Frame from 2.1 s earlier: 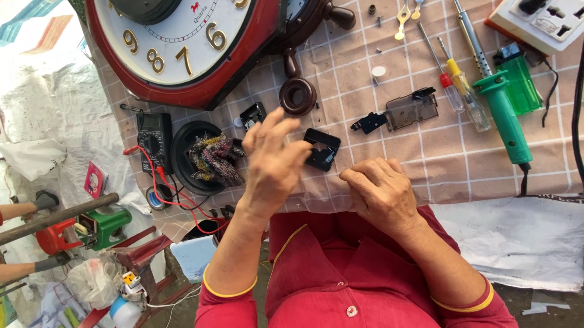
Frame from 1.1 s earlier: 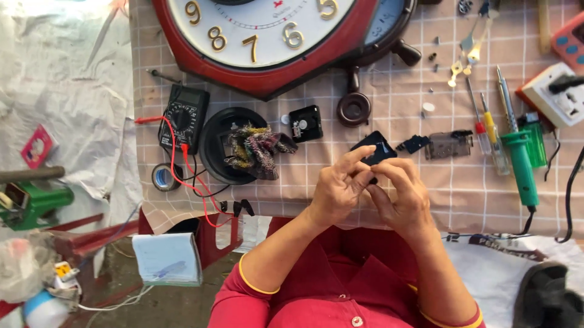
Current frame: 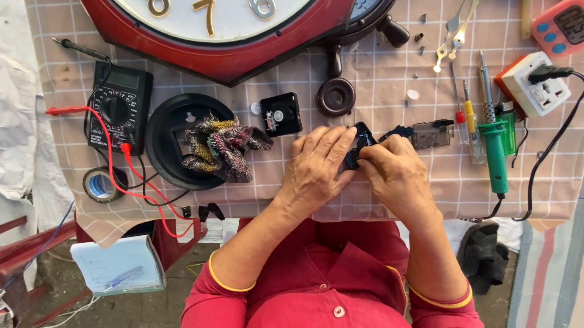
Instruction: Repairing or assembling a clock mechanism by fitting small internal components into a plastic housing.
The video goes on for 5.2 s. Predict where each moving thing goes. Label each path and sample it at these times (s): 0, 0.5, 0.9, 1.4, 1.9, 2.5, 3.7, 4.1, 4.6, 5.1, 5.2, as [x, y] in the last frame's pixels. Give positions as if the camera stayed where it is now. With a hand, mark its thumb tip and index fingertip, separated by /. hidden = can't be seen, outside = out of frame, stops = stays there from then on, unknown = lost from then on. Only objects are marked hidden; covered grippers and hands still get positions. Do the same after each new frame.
left hand: [356, 166]/[353, 129] [355, 169]/[349, 129] [352, 172]/[348, 130] [349, 163]/[342, 141] [352, 155]/[352, 146] [361, 154]/[359, 152] [366, 158]/[358, 149] [367, 155]/[358, 148] [365, 154]/[363, 147] [378, 147]/[375, 150] [383, 145]/[379, 149]
right hand: [361, 161]/[362, 157] [357, 159]/[360, 155] [344, 157]/[347, 154] [374, 148]/[374, 145] [397, 156]/[395, 154] [407, 157]/[404, 158] [414, 159]/[411, 158] stops

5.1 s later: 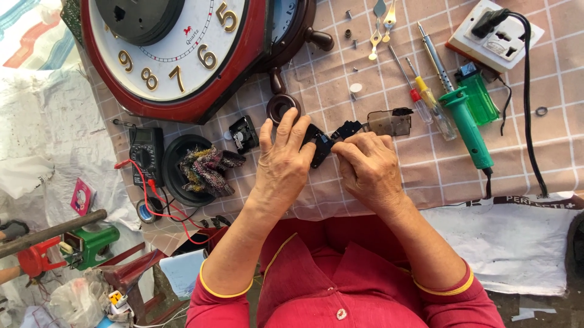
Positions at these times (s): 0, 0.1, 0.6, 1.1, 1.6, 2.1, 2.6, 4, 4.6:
black square plastic clock movement housing: [317, 146] [316, 145] [317, 141] [316, 147] [310, 150] [311, 149] [308, 148] [303, 151] [309, 150]
left hand: [312, 145]/[310, 148] [312, 142]/[310, 146] [328, 151]/[328, 151] [330, 164]/[308, 132] [324, 162]/[313, 138] [322, 166]/[316, 148] [319, 168]/[311, 156] [313, 171]/[301, 156] [311, 161]/[308, 160]
right hand: [338, 148]/[336, 150] [338, 148]/[336, 150] [338, 149]/[335, 150] [337, 148]/[333, 149] [320, 158]/[318, 154] [329, 156]/[319, 153] [321, 159]/[315, 157] [339, 154]/[334, 152] [343, 158]/[337, 158]

